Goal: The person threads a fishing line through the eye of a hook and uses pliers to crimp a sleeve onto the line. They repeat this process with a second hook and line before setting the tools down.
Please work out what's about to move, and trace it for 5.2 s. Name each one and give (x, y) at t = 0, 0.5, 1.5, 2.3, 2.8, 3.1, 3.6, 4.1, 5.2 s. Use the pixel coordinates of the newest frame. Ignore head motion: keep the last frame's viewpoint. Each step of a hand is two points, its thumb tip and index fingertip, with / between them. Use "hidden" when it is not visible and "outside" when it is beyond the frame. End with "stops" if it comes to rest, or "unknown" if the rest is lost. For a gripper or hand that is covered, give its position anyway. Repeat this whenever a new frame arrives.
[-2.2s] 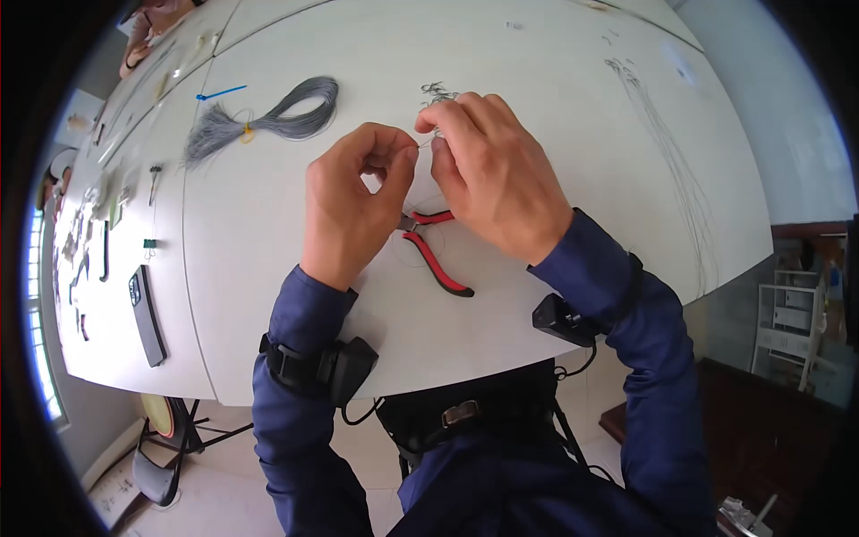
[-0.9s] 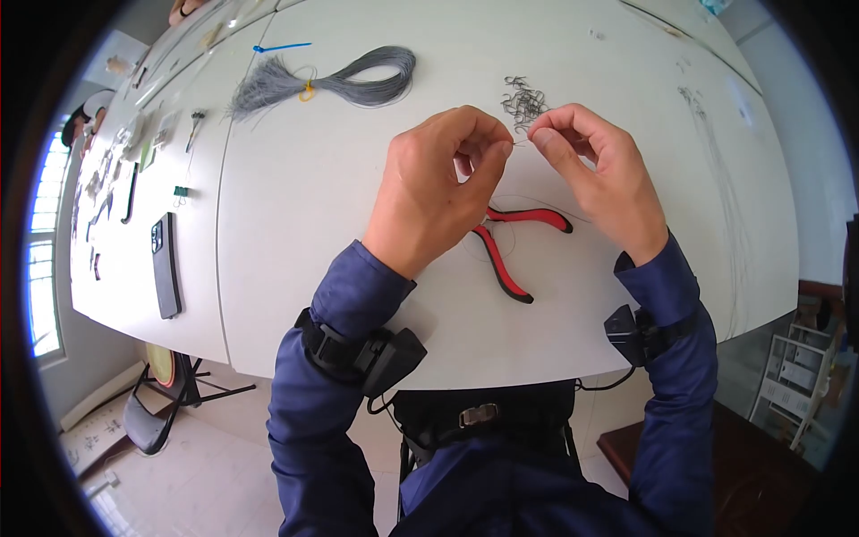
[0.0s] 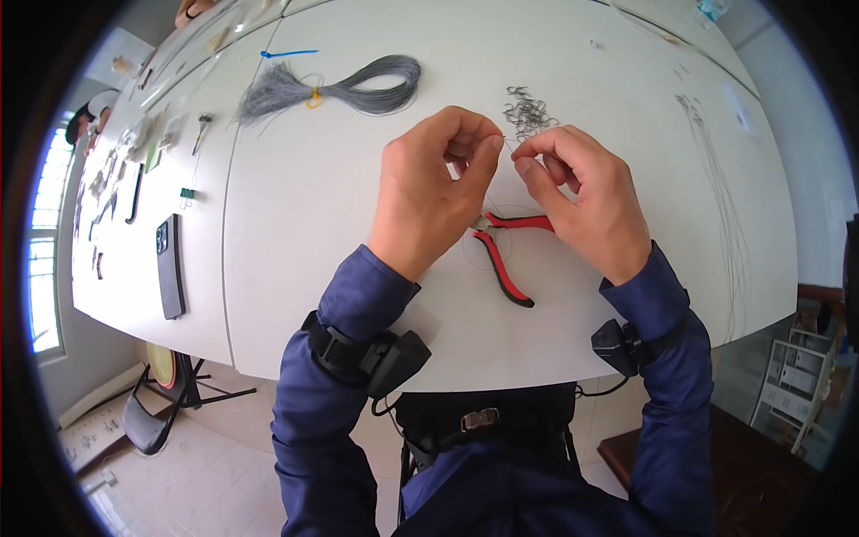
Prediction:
strand of thin gray fishing line: (510, 215) (533, 208) (535, 212) stops
small metal fishing hook: (506, 141) (514, 146) (520, 157) stops
left hand: (497, 142)/(491, 141) (502, 150)/(497, 146) (511, 162)/(505, 152) (509, 165)/(505, 155) (510, 168)/(511, 152) (509, 166)/(513, 145) (506, 162)/(501, 155) stops
right hand: (527, 166)/(528, 156) (537, 155)/(541, 153) (536, 148)/(534, 156) (531, 156)/(533, 160) (529, 154)/(527, 161) (532, 153)/(529, 162) (536, 146)/(533, 152) (526, 155)/(524, 156) (528, 161)/(528, 169)

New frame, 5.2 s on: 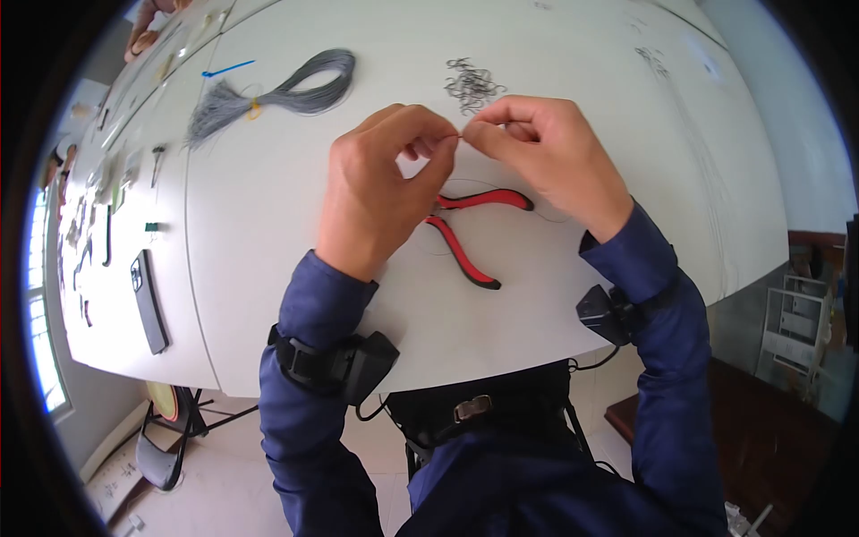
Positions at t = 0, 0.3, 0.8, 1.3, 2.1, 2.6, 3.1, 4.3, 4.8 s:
strand of thin gray fishing line: (494, 187) (493, 187) (476, 184) (482, 185) (497, 187) (492, 185) (472, 182) stops
small metal fishing hook: (459, 136) (462, 134) (444, 115) (458, 137) (476, 136) (463, 125) (455, 114) stops
left hand: (446, 143)/(445, 134) (449, 143)/(450, 136) (433, 129)/(429, 121) (448, 148)/(444, 140) (462, 149)/(458, 141) (451, 136)/(447, 129) (442, 129)/(436, 119) stops
right hand: (474, 133)/(476, 142) (476, 120)/(475, 127) (470, 137)/(473, 136) (476, 134)/(477, 134) (481, 113)/(471, 127) (471, 132)/(471, 140) stops

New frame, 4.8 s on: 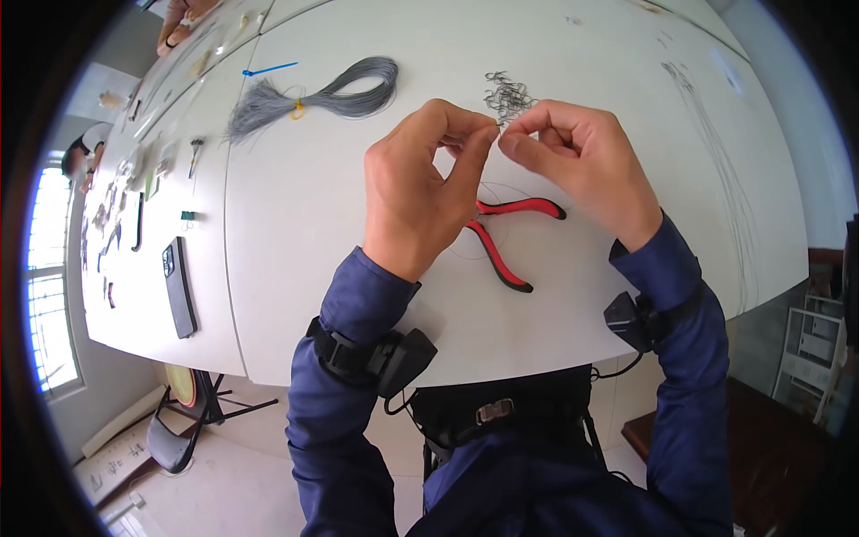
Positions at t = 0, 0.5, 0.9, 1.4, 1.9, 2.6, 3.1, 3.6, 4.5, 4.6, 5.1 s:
small metal fishing hook: (501, 126) (522, 146) (510, 146) (497, 130) (519, 147) (500, 129) (504, 130) (497, 133) (521, 144) stops
left hand: (485, 134)/(479, 133) (506, 150)/(498, 147) (494, 148)/(490, 146) (485, 136)/(481, 134) (506, 153)/(499, 148) (495, 136)/(487, 126) (495, 137)/(487, 125) (491, 141)/(484, 135) (507, 151)/(501, 146) (505, 147)/(499, 141) (503, 151)/(495, 147)
right hand: (507, 146)/(512, 145) (519, 127)/(520, 133) (517, 142)/(522, 135) (511, 154)/(515, 151) (516, 133)/(514, 143) (510, 122)/(505, 135) (512, 118)/(511, 130) (508, 141)/(515, 136) (521, 123)/(523, 127) (518, 125)/(518, 131) (523, 134)/(526, 134)

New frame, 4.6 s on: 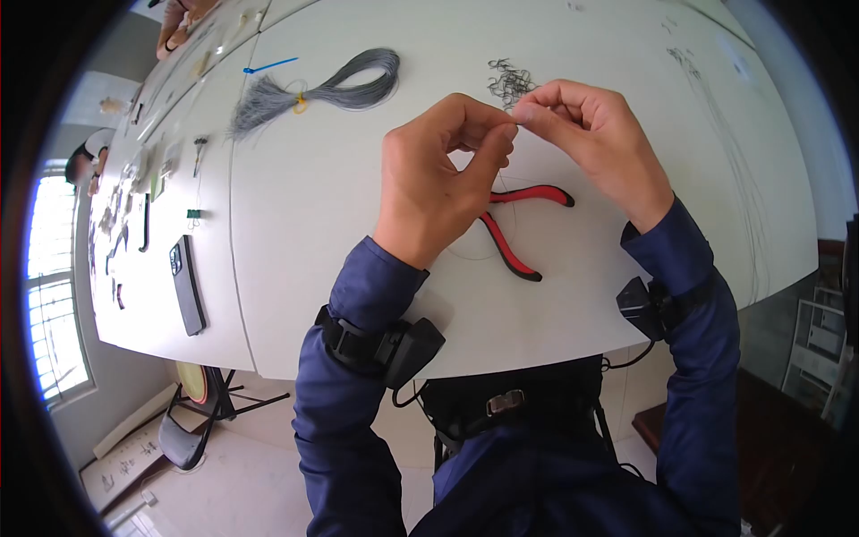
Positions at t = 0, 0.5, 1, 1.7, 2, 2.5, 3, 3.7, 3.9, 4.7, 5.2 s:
strand of thin gray fishing line: (523, 172) (527, 170) (508, 176) (506, 170) (491, 172) (499, 177) (503, 177) (507, 177) (507, 176) (495, 165) (484, 118)
small metal fishing hook: (517, 125) (519, 129) (511, 113) (503, 112) (500, 113) (508, 113) (508, 110) (511, 109) (511, 110) (499, 97) (417, 54)
left hand: (509, 132)/(503, 127) (507, 138)/(500, 134) (503, 124)/(492, 121) (498, 116)/(492, 108) (490, 121)/(485, 117) (498, 121)/(490, 116) (498, 115)/(492, 111) (502, 114)/(495, 116) (500, 113)/(495, 116) (491, 100)/(491, 104) (396, 63)/(431, 65)
right hand: (522, 111)/(523, 117) (527, 120)/(530, 119) (512, 118)/(503, 109) (512, 112)/(510, 118) (514, 115)/(513, 120) (519, 114)/(523, 117) (522, 114)/(531, 113) (521, 120)/(531, 120) (519, 121)/(527, 120) (534, 94)/(531, 86) (500, 139)/(490, 170)

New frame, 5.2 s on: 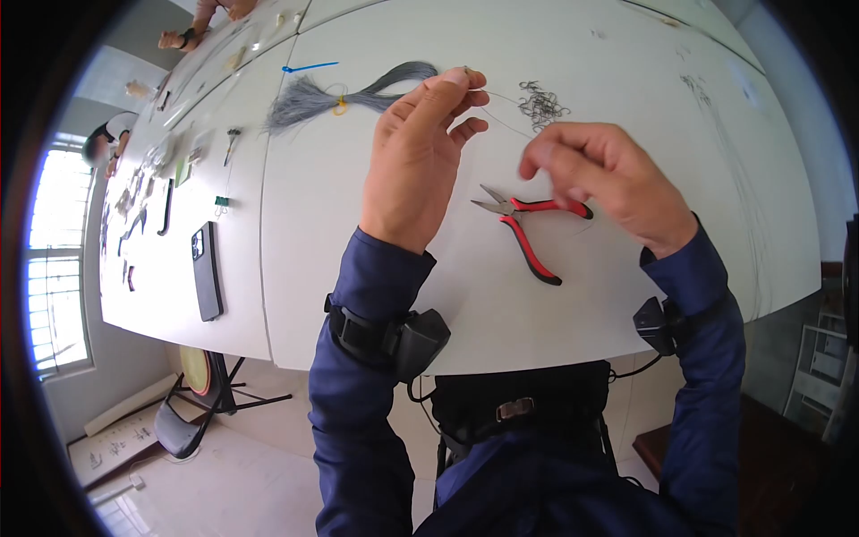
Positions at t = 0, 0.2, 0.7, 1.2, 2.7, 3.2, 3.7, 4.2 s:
red-handled pliers: (521, 219) (521, 219) (521, 219) (554, 182) (544, 140) (555, 145) (543, 110) (545, 108)
strand of thin gray fishing line: (521, 132) (530, 90) (508, 157) (497, 150) (500, 156) (507, 164) (511, 166) (520, 166)
small metal fishing hook: (467, 71) (433, 66) (452, 75) (474, 85) (496, 99) (507, 107) (516, 110) (517, 115)
left hand: (449, 77)/(477, 82) (417, 75)/(445, 73) (436, 84)/(457, 82) (458, 91)/(474, 94) (482, 99)/(496, 108) (491, 110)/(504, 118) (498, 114)/(513, 121) (498, 117)/(518, 122)
right hand: (533, 150)/(521, 178) (588, 102)/(580, 142) (548, 213)/(555, 170) (545, 212)/(563, 178) (533, 157)/(555, 149) (544, 162)/(562, 153) (520, 130)/(527, 142) (527, 126)/(528, 140)

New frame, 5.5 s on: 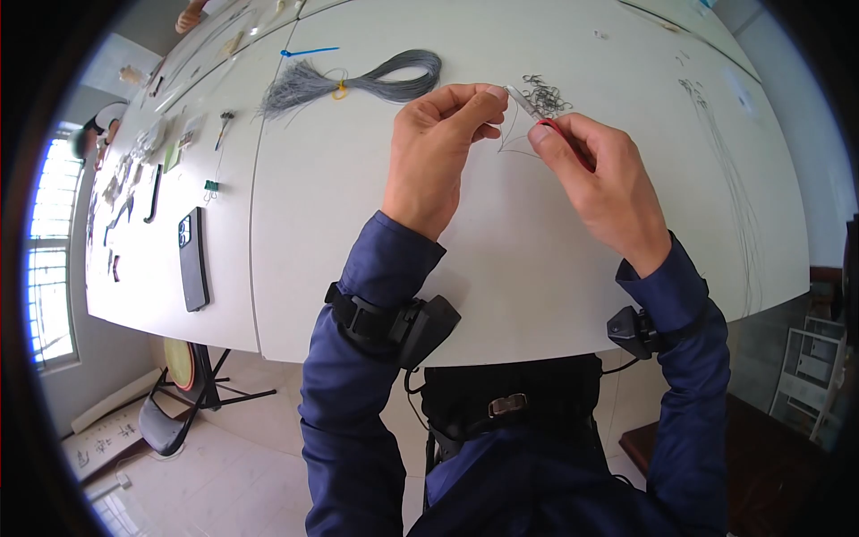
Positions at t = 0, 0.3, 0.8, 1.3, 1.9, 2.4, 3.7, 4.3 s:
red-handled pliers: (549, 128) (550, 127) (685, 97) (814, 150) (778, 148) (569, 103) (649, 97) (573, 104)
strand of thin gray fishing line: (510, 149) (510, 151) (569, 67) (647, 81) (642, 79) (670, 138) (594, 133) (565, 177)
small metal fishing hook: (507, 90) (509, 93) (509, 100) (522, 111) (517, 100) (526, 110) (535, 107) (539, 118)
left hand: (491, 93)/(504, 100) (492, 97)/(506, 106) (494, 101)/(508, 117) (509, 109)/(515, 129) (496, 100)/(512, 109) (501, 106)/(520, 117) (520, 108)/(536, 120) (521, 116)/(541, 126)
right hand: (536, 133)/(547, 154) (540, 136)/(546, 152) (680, 81)/(665, 109) (812, 128)/(801, 131) (768, 133)/(757, 132) (548, 114)/(548, 133) (622, 102)/(619, 104) (553, 114)/(558, 124)

